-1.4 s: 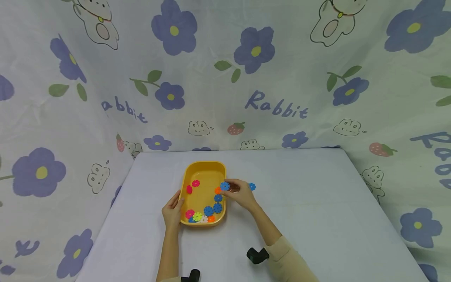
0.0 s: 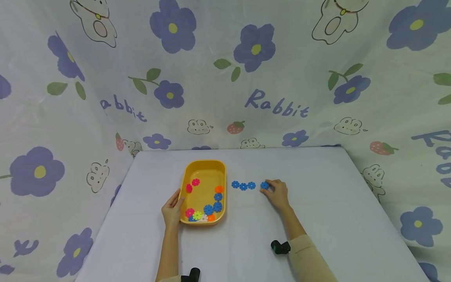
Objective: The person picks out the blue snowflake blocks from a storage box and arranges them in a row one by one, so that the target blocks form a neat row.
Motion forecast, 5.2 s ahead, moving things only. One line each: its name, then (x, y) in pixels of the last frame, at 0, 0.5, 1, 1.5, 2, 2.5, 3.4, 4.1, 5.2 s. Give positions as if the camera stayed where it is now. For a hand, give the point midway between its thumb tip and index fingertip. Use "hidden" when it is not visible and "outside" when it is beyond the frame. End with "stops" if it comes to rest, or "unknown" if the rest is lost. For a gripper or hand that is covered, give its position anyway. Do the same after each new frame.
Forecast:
right hand: (260, 187) (261, 187) (258, 187) (256, 188) (259, 188) (260, 187) (239, 186) (207, 192) (196, 205)

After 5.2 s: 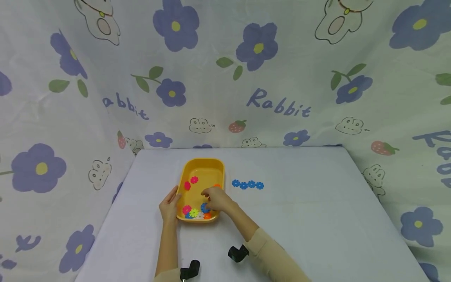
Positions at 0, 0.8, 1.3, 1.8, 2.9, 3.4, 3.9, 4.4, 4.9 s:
blue snowflake block: (218, 195) (218, 195) (218, 195) (218, 195) (200, 197) (195, 199) (190, 202) (186, 207) (189, 192)
right hand: (198, 204) (195, 193) (204, 183) (204, 184) (195, 189) (189, 194) (184, 204) (181, 211) (181, 194)

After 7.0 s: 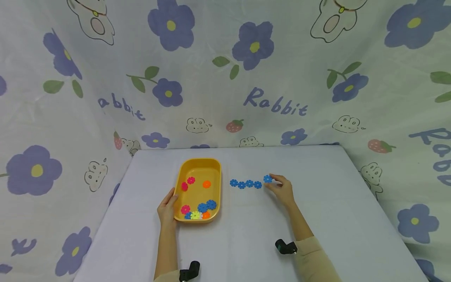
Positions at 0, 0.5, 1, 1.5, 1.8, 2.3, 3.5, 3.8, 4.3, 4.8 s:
right hand: (264, 181) (269, 185) (268, 186) (268, 187) (266, 186) (265, 185) (261, 184) (248, 185) (219, 186) (198, 190)

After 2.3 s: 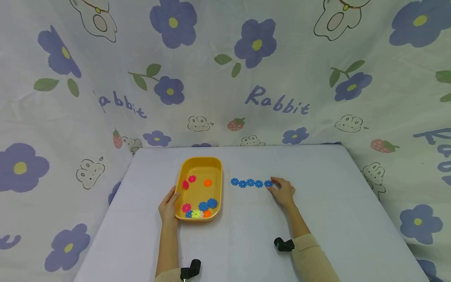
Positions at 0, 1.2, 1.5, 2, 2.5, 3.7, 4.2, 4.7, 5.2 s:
blue snowflake block: (204, 206) (204, 206) (204, 206) (204, 206) (204, 206) (196, 207) (194, 203) hidden hidden
white snowflake block: (201, 214) (201, 214) (201, 214) (201, 214) (201, 214) (201, 214) (201, 214) (187, 213) (187, 209)
right hand: (266, 184) (262, 183) (249, 184) (220, 185) (199, 189) (186, 201) (181, 208) (180, 217) (179, 213)

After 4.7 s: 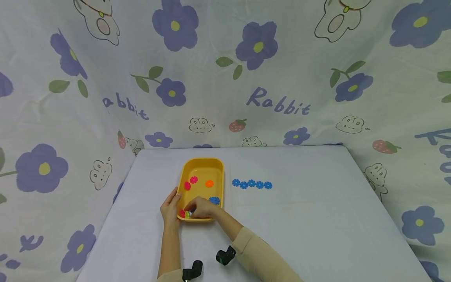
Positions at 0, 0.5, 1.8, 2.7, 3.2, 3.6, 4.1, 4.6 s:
white snowflake block: (189, 214) (189, 210) (203, 188) (199, 185) (203, 185) stops
right hand: (182, 218) (181, 214) (195, 191) (192, 186) (187, 199) (186, 206) (192, 207) (190, 210)

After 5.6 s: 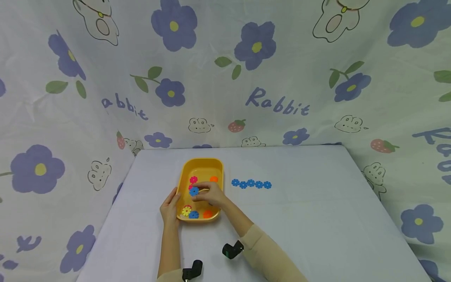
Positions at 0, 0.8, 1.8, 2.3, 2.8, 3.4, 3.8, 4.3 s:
blue snowflake block: (194, 191) (232, 185) (279, 184) (278, 185) stops
right hand: (187, 193) (226, 187) (275, 185) (275, 186) (273, 187) (274, 186) (275, 184) (238, 190)

